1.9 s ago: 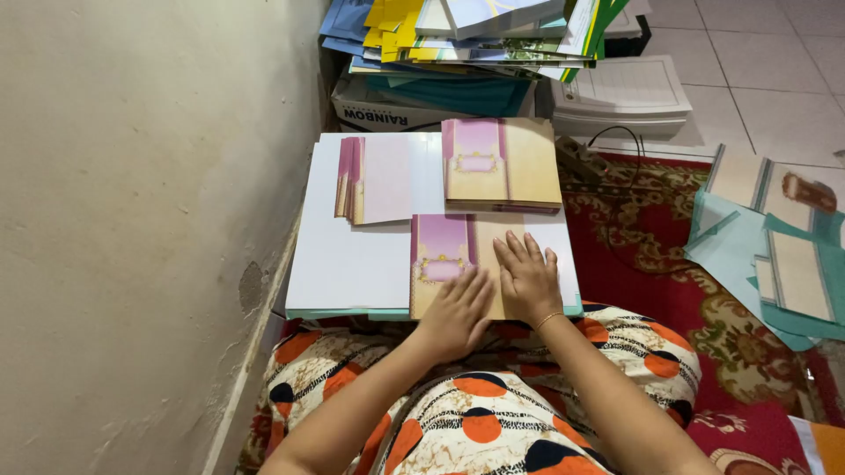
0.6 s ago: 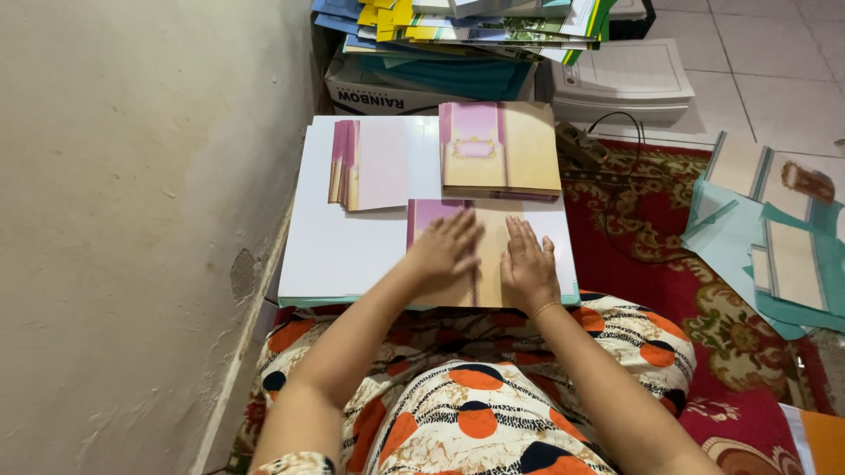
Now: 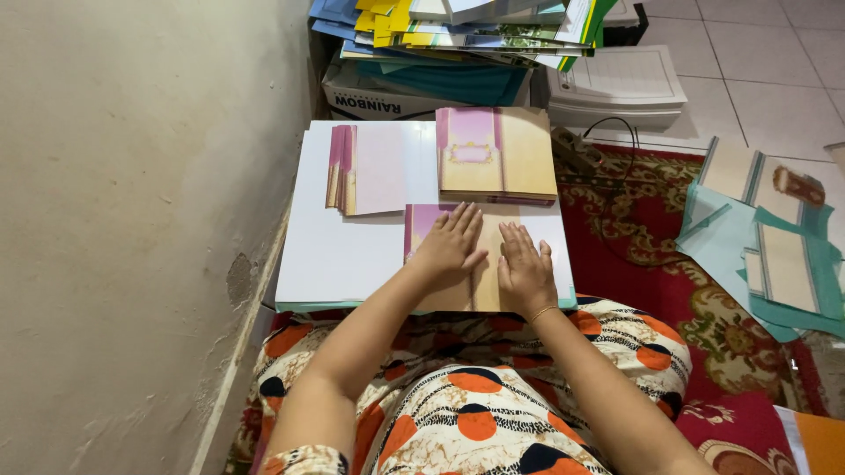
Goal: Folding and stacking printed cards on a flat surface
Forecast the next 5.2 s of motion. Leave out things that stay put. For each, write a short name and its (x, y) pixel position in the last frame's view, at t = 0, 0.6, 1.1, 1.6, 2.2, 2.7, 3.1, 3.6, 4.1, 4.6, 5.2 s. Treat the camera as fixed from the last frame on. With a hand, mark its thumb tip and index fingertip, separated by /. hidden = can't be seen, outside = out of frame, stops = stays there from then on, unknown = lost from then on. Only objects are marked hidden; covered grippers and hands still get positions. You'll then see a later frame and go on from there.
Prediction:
pink and gold printed card: (465, 257) (462, 255) (464, 259) (461, 258) (458, 265) (481, 222) (502, 117) (494, 154) stops
pink and gold printed card: (376, 169) (376, 169) (376, 169) (376, 169) (376, 169) (376, 169) (376, 169) (376, 169) (376, 169) (402, 230) (406, 256)
left hand: (490, 258)/(482, 217) (412, 281)/(385, 248) (464, 287)/(423, 243) (460, 291)/(460, 255) (469, 323)/(428, 257) (435, 219)/(456, 208) (455, 169)/(470, 153) (453, 205)/(467, 186) (421, 205)/(397, 166) (419, 278)/(424, 271) (385, 302)/(384, 324)
right hand: (501, 258)/(499, 223) (515, 250)/(516, 227) (474, 268)/(501, 239) (464, 283)/(460, 250) (464, 309)/(489, 254) (532, 223)/(521, 213) (529, 182)/(521, 160) (508, 201)/(509, 189) (509, 197)/(509, 184) (456, 265)/(463, 238) (413, 311)/(415, 278)

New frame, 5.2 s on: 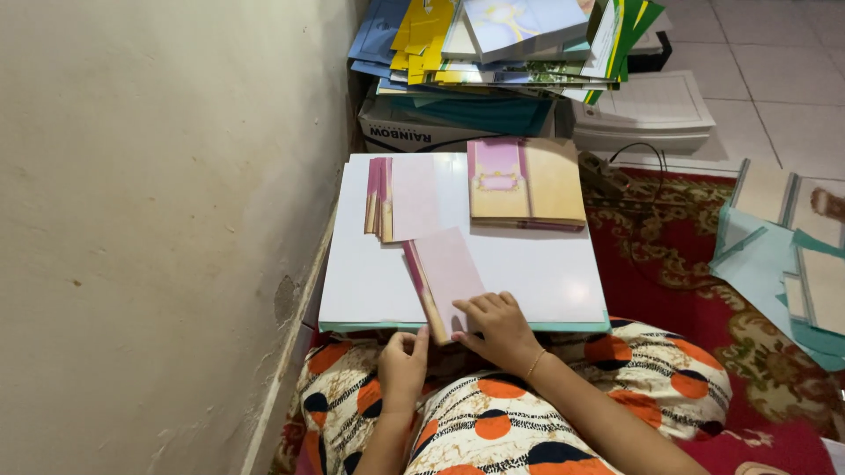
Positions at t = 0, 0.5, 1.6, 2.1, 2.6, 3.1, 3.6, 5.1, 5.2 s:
pink and gold printed card: (445, 284) (499, 289) (510, 286) (509, 286) (508, 286) (507, 284) (508, 283) (499, 278) (500, 278)
left hand: (425, 327)/(424, 348) (463, 320)/(466, 309) (491, 281)/(481, 247) (491, 281)/(480, 248) (489, 280)/(478, 248) (490, 278)/(479, 247) (491, 279)/(479, 247) (484, 275)/(470, 242) (482, 273)/(471, 241)
right hand: (452, 336)/(454, 304) (518, 315)/(528, 283) (499, 319)/(498, 287) (498, 295)/(499, 263) (493, 273)/(499, 243) (547, 328)/(560, 292) (496, 296)/(497, 265) (571, 294)/(585, 270) (552, 283)/(565, 251)

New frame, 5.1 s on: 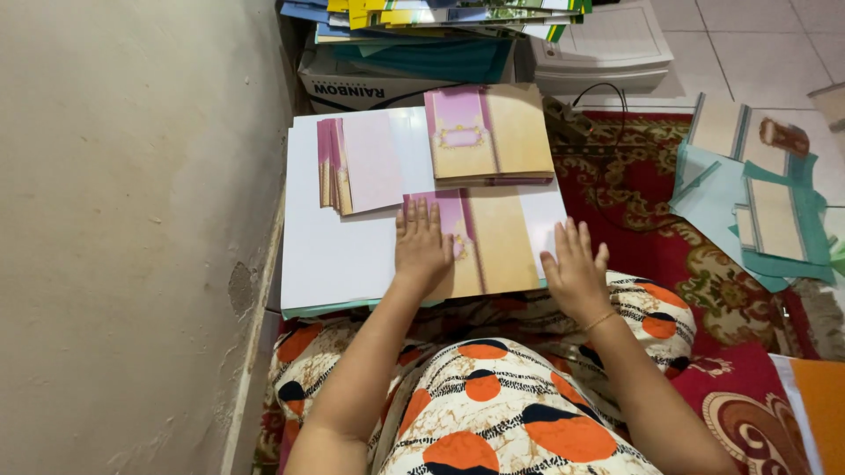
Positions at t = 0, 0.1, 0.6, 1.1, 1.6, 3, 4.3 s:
left hand: (452, 239)/(435, 205) (450, 238)/(435, 204) (487, 248)/(477, 208) (493, 270)/(489, 231) (499, 285)/(495, 245) (512, 304)/(505, 256) (464, 298)/(454, 259)
right hand: (543, 250)/(555, 223) (523, 241)/(534, 206) (496, 245)/(497, 216) stops

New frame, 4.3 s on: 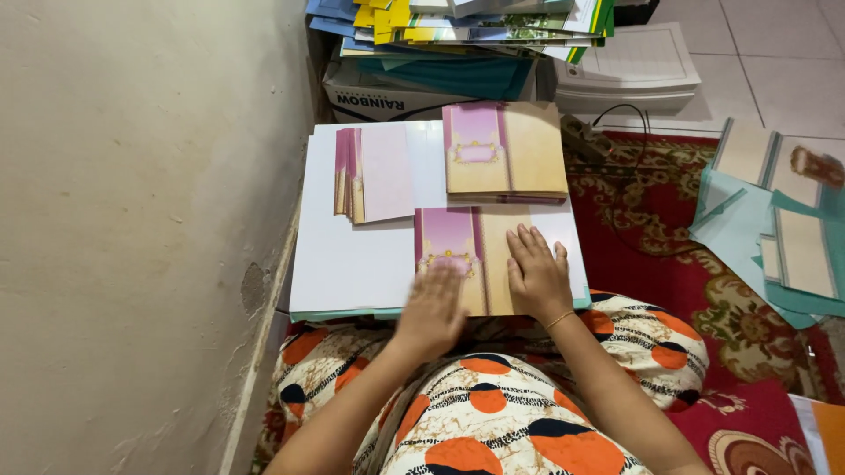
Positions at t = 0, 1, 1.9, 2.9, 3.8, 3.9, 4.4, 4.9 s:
pink and gold printed card: (475, 260) (478, 261) (477, 280) (500, 146) stops
pink and gold printed card: (384, 174) (384, 174) (384, 174) (384, 174) (433, 241) (445, 259) (462, 275) (480, 261)
left hand: (467, 311)/(460, 272) (480, 291)/(465, 251) (450, 342)/(460, 307) (468, 210)/(485, 177) (429, 288)/(441, 278) (448, 306)/(455, 294) (462, 308)/(460, 284) (432, 286)/(407, 257)
right hand: (510, 262)/(505, 234) (479, 275)/(496, 240) (517, 337)/(493, 302) (526, 204)/(519, 178) (481, 261)/(483, 238) (484, 281)/(494, 248) (467, 323)/(473, 286) (525, 286)/(540, 258)

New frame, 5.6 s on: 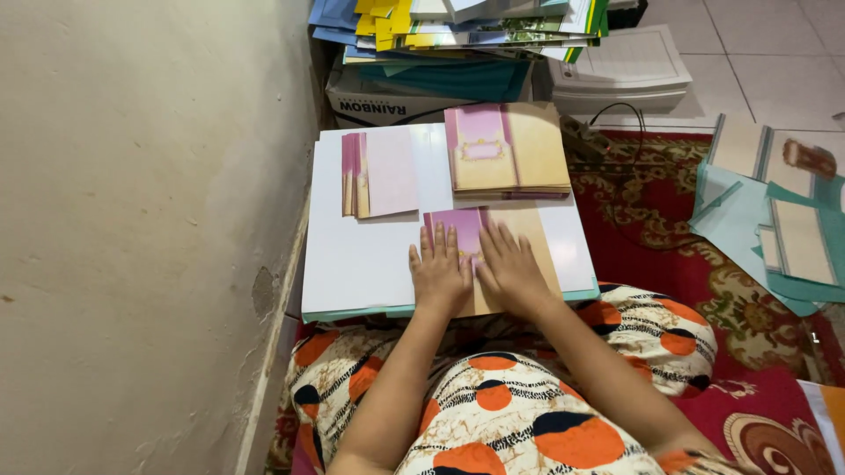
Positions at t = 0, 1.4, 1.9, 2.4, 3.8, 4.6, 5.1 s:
left hand: (469, 261)/(453, 230) (471, 257)/(454, 227) (472, 258)/(456, 227) (473, 258)/(455, 227) (465, 252)/(450, 223) (518, 304)/(513, 262) (521, 305)/(516, 263)
right hand: (477, 264)/(479, 229) (524, 298)/(529, 263) (477, 242)/(480, 211) (483, 283)/(482, 249) (523, 246)/(532, 214) (522, 250)/(522, 219) (521, 251)/(518, 223)

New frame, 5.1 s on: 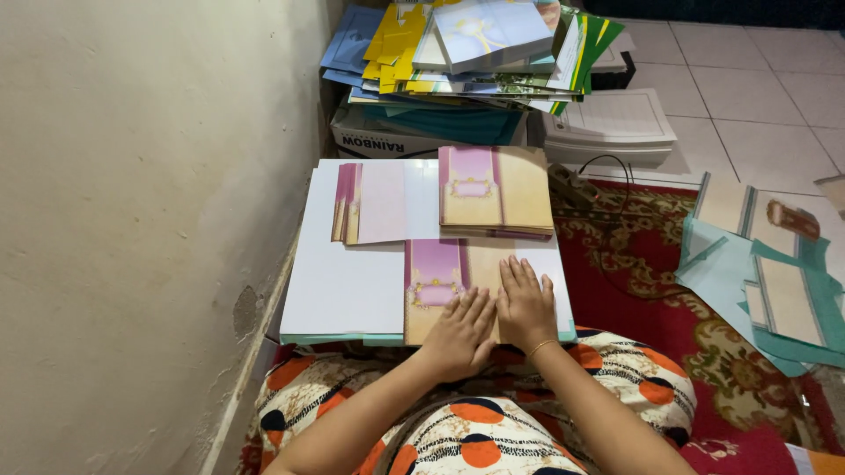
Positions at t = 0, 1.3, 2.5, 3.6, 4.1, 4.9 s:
left hand: (496, 345)/(494, 303) (491, 287)/(475, 248) (486, 283)/(473, 247) (387, 300)/(359, 273) (448, 301)/(406, 270) (452, 303)/(415, 271)
right hand: (500, 291)/(499, 263) (501, 289)/(500, 263) (501, 293)/(496, 266) (511, 285)/(508, 264) (473, 294)/(504, 266) (466, 299)/(494, 267)

